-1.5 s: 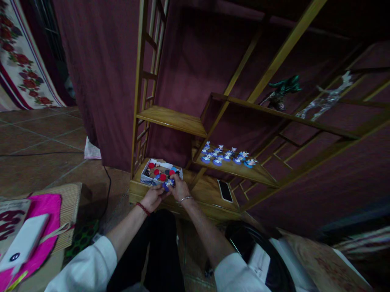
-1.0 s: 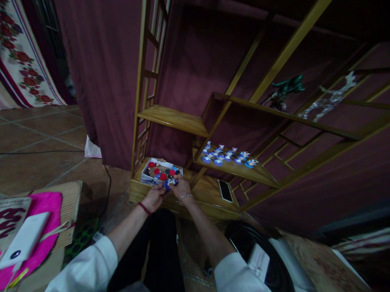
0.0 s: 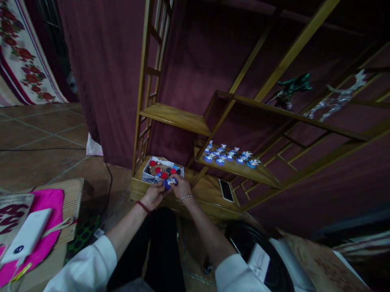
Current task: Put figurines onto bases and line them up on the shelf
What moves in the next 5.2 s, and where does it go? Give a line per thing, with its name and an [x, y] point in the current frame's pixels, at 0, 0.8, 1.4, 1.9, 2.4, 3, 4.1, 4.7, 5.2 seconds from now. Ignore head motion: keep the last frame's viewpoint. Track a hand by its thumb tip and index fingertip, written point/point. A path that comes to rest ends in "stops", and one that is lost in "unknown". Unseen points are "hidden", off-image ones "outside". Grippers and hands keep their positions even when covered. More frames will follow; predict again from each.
left hand: [167, 188]/[168, 183] [167, 190]/[167, 183] [165, 192]/[167, 183] [165, 194]/[168, 183] [164, 196]/[167, 184] [164, 196]/[167, 184] [167, 197]/[169, 185] [167, 196]/[169, 185] [167, 193]/[169, 184]
right hand: [172, 183]/[169, 178] [170, 184]/[164, 181] [169, 185]/[163, 184] [169, 189]/[163, 187] [169, 186]/[163, 185] [169, 186]/[164, 183] [170, 184]/[169, 180] stops

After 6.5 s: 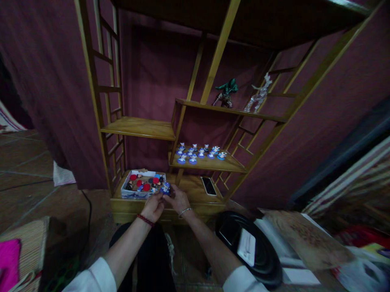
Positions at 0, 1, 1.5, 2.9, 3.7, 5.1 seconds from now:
small white figurine on a purple base: [166, 189] [194, 184] [206, 175] [207, 161] stops
left hand: [164, 192]/[164, 189] [192, 190]/[194, 186] [207, 183]/[208, 176] [212, 171]/[211, 165] [213, 171]/[206, 162] [212, 169]/[213, 163]
right hand: [165, 196]/[166, 186] [194, 191]/[195, 180] [205, 181]/[206, 171] [207, 165]/[208, 155] stops

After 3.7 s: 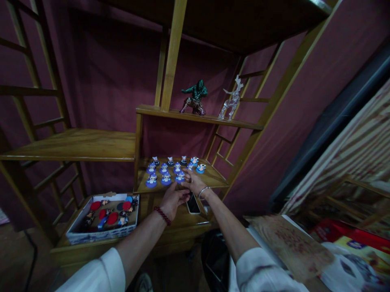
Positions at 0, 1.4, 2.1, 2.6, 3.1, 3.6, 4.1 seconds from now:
left hand: [186, 195]/[180, 182] [185, 192]/[186, 183] [186, 191]/[185, 182] [185, 193]/[183, 183] [185, 197]/[178, 184] [184, 203]/[178, 190] [179, 220]/[181, 213]
right hand: [181, 184]/[180, 171] [181, 184]/[180, 171] [181, 184]/[180, 172] [181, 184]/[180, 173] [182, 184]/[182, 172] [189, 186]/[188, 180] [176, 207]/[173, 205]

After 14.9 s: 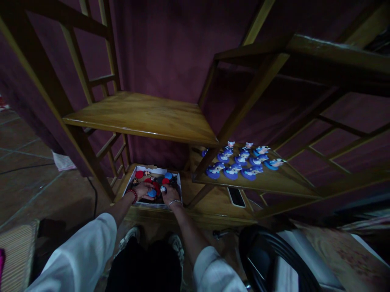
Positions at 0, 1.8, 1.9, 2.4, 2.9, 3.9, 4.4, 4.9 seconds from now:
round light blue base: [152, 193] [151, 194] [151, 195] [153, 208] [157, 224] [159, 246] [162, 256] [162, 269]
small white figurine with dark markings: [163, 189] [168, 190] [168, 191] [168, 203] [173, 215] [176, 231] [176, 250] [176, 249]
left hand: [155, 190]/[155, 188] [152, 194]/[153, 186] [152, 195]/[153, 187] [154, 209]/[155, 198] [158, 227]/[159, 212] [170, 256]/[169, 231] [170, 264]/[171, 240] [162, 271]/[164, 244]
right hand: [164, 191]/[162, 186] [162, 194]/[168, 187] [163, 195]/[169, 188] [161, 207]/[167, 196] [166, 221]/[171, 210] [167, 239]/[173, 219] [168, 246]/[173, 228] [172, 254]/[172, 232]

